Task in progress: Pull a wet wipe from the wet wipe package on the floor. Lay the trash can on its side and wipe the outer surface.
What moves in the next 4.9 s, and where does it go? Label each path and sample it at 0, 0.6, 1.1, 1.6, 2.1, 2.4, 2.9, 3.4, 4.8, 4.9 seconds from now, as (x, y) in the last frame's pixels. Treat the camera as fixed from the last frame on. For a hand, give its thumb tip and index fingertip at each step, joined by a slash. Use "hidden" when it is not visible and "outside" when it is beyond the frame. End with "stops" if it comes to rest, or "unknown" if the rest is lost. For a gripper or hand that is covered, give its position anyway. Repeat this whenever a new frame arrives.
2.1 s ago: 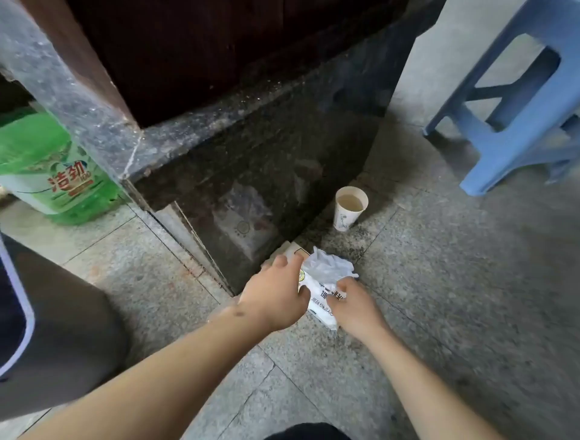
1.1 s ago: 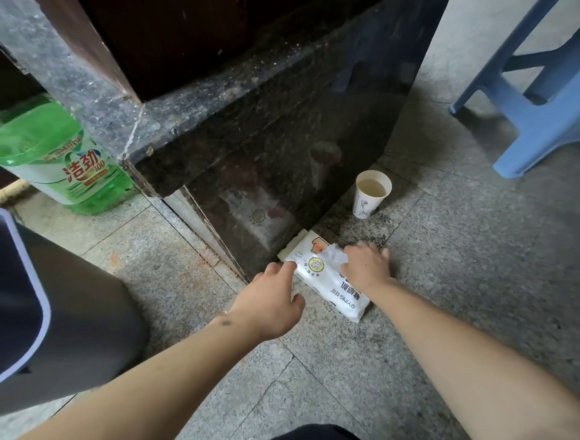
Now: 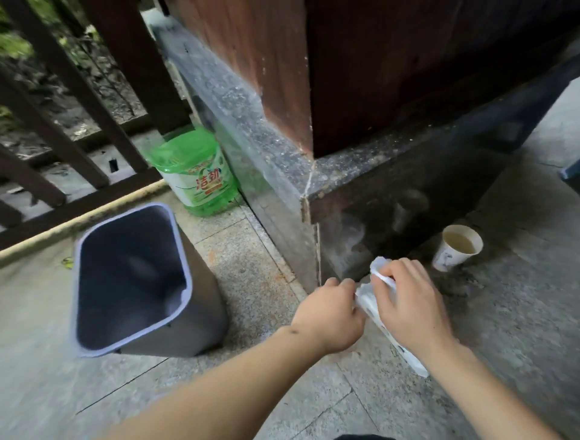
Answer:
white wet wipe: (382, 272) (131, 261) (175, 235) (155, 253) (134, 283) (70, 310) outside (4, 368) (93, 313) (96, 311)
gray-purple plastic trash can: (147, 283) (147, 283) (147, 280) (125, 315) (135, 369) (88, 386) (130, 367) (139, 369) (122, 375) (119, 374)
left hand: (359, 304)/(352, 293) (124, 275)/(129, 276) (190, 259)/(190, 266) (90, 305)/(100, 319) (39, 406)/(57, 402) outside (22, 426)/(44, 408) (2, 420)/(23, 393) (47, 376)/outside (66, 363)/(19, 346)
right hand: (376, 280)/(381, 284) (189, 238)/(203, 240) (215, 232)/(218, 234) (195, 244)/(186, 240) (177, 276)/(165, 261) (117, 295)/(102, 286) outside (24, 403)/(5, 381) (113, 335)/(100, 320) (115, 332)/(104, 315)

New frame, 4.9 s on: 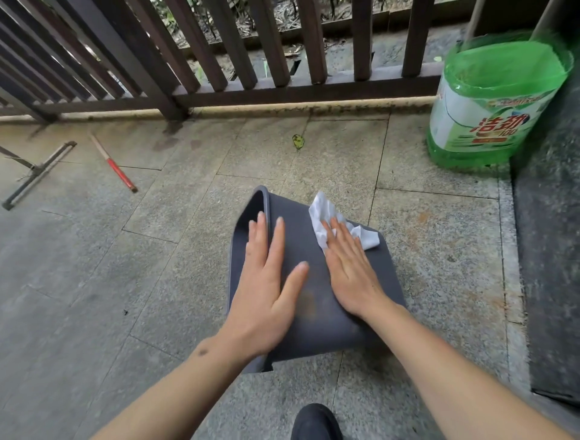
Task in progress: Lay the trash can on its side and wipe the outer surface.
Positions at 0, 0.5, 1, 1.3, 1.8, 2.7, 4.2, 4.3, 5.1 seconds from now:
white wet wipe: (337, 224) (339, 251) (397, 273) (365, 269) (370, 283) (357, 271) (378, 222) (381, 220) (393, 144)
gray-purple plastic trash can: (308, 279) (323, 272) (330, 268) (345, 272) (335, 279) (341, 281) (317, 256) (314, 241) (330, 102)
left hand: (303, 264)/(277, 216) (342, 256)/(308, 208) (356, 246)/(329, 201) (365, 244)/(329, 200) (328, 252)/(310, 206) (332, 250)/(325, 216) (293, 235)/(298, 189) (289, 220)/(308, 176) (343, 110)/(384, 73)
right hand: (328, 246)/(323, 220) (311, 293)/(303, 247) (385, 294)/(391, 271) (329, 315)/(328, 260) (362, 322)/(361, 281) (332, 324)/(331, 275) (362, 233)/(367, 217) (366, 228)/(369, 213) (382, 157)/(374, 136)

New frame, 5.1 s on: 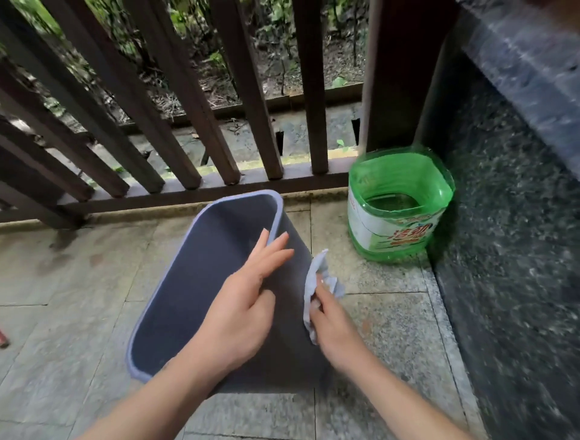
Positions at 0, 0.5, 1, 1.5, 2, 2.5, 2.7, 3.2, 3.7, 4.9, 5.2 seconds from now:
white wet wipe: (320, 286) (309, 271) (328, 275) (316, 312) (300, 294) (341, 327) (290, 308) (318, 255) (362, 287) (332, 285) (309, 281)
gray-purple plastic trash can: (236, 295) (258, 301) (261, 305) (267, 305) (278, 307) (280, 309) (282, 312) (276, 318) (291, 304) (267, 268) (261, 270)
left hand: (254, 296)/(293, 251) (236, 294)/(262, 250) (244, 243)/(254, 212) (239, 238)/(244, 209) (266, 257)/(288, 226) (264, 253)/(283, 227) (248, 254)/(267, 221) (232, 262)/(252, 227) (279, 265)/(319, 236) (296, 283)/(304, 241) (264, 238)/(266, 205)
right hand: (312, 302)/(298, 279) (302, 296)/(302, 267) (322, 289)/(323, 268) (314, 352)/(309, 316) (289, 334)/(285, 297) (331, 351)/(332, 319) (276, 352)/(268, 313) (308, 258)/(302, 251) (357, 290)/(348, 275) (323, 309)/(327, 277) (297, 313)/(300, 277)

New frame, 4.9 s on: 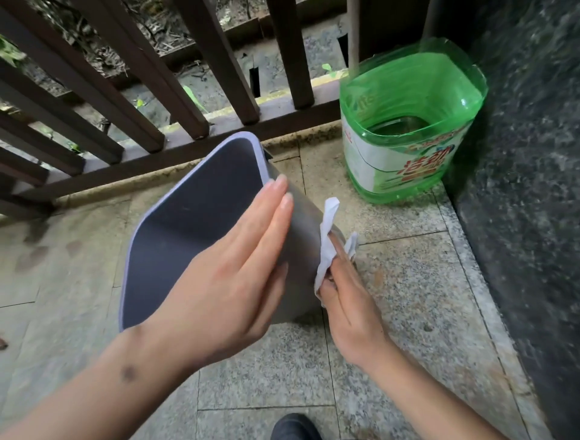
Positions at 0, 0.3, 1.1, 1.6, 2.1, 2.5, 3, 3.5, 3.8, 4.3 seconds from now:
white wet wipe: (332, 245) (299, 245) (279, 225) (231, 218) (253, 216) (268, 222) (186, 194) (272, 203) (201, 202) (203, 195)
gray-purple plastic trash can: (231, 240) (228, 243) (199, 263) (193, 269) (199, 261) (199, 258) (199, 268) (181, 254) (192, 250) (200, 250)
left hand: (277, 255)/(280, 194) (224, 198)/(220, 149) (153, 254)/(167, 219) (146, 238)/(154, 196) (148, 215)/(163, 177) (138, 234)/(154, 196) (138, 252)/(154, 203) (221, 268)/(179, 186) (216, 250)/(172, 174) (172, 230)/(167, 176)
right hand: (323, 276)/(324, 236) (290, 288)/(288, 242) (271, 247)/(264, 218) (230, 258)/(222, 224) (238, 242)/(237, 213) (259, 252)/(257, 224) (157, 237)/(133, 216) (259, 219)/(252, 216) (182, 252)/(165, 202) (183, 253)/(181, 206)

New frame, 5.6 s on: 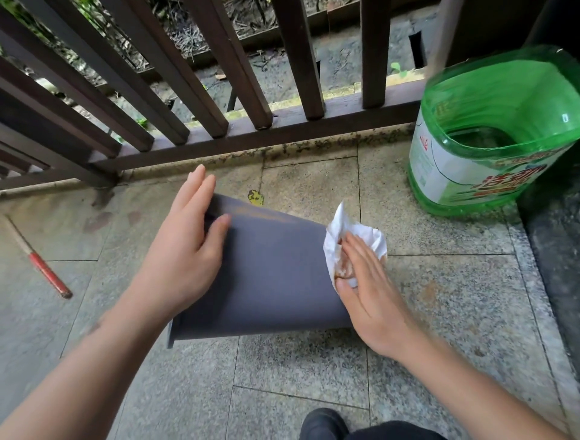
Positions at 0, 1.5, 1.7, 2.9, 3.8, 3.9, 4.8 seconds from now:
white wet wipe: (350, 243) (330, 217) (319, 217) (333, 222) (307, 238) (322, 257) (347, 257)
gray-purple plastic trash can: (263, 270) (299, 278) (292, 280) (280, 282) (280, 291) (275, 291) (286, 296)
left hand: (219, 213)/(212, 173) (293, 212)/(288, 166) (279, 208)/(274, 169) (233, 190)/(236, 179) (258, 235)/(254, 192) (238, 233)/(238, 199) (243, 253)/(270, 216)
right hand: (340, 277)/(341, 239) (281, 252)/(273, 210) (297, 255)/(292, 210) (297, 234)/(297, 211) (299, 261)/(289, 227) (322, 277)/(309, 248) (345, 264)/(336, 246)

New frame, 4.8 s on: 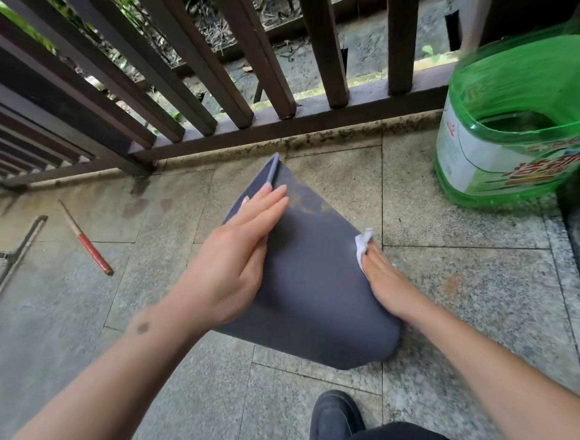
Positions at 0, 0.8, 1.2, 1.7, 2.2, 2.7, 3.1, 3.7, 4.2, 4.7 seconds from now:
white wet wipe: (364, 244) (365, 247) (327, 240) (377, 285) (361, 268) (359, 246) (323, 209) (378, 280) (385, 255) (384, 243)
gray-purple plastic trash can: (299, 272) (299, 270) (306, 286) (285, 286) (288, 304) (285, 304) (298, 296) (284, 299) (290, 256) (285, 239)
left hand: (259, 231)/(286, 197) (244, 253)/(285, 217) (255, 252)/(290, 208) (228, 269)/(269, 222) (275, 251)/(269, 206) (268, 249)/(249, 202) (314, 256)/(290, 196) (299, 258)/(282, 198) (312, 242)/(306, 187) (332, 245)/(330, 194)
right hand: (362, 250)/(354, 233) (361, 255)/(356, 235) (268, 256)/(254, 241) (355, 306)/(350, 268) (336, 287)/(344, 251) (337, 243)/(332, 247) (269, 218)/(273, 186) (366, 269)/(350, 284) (372, 249)/(358, 235) (375, 247)/(360, 254)

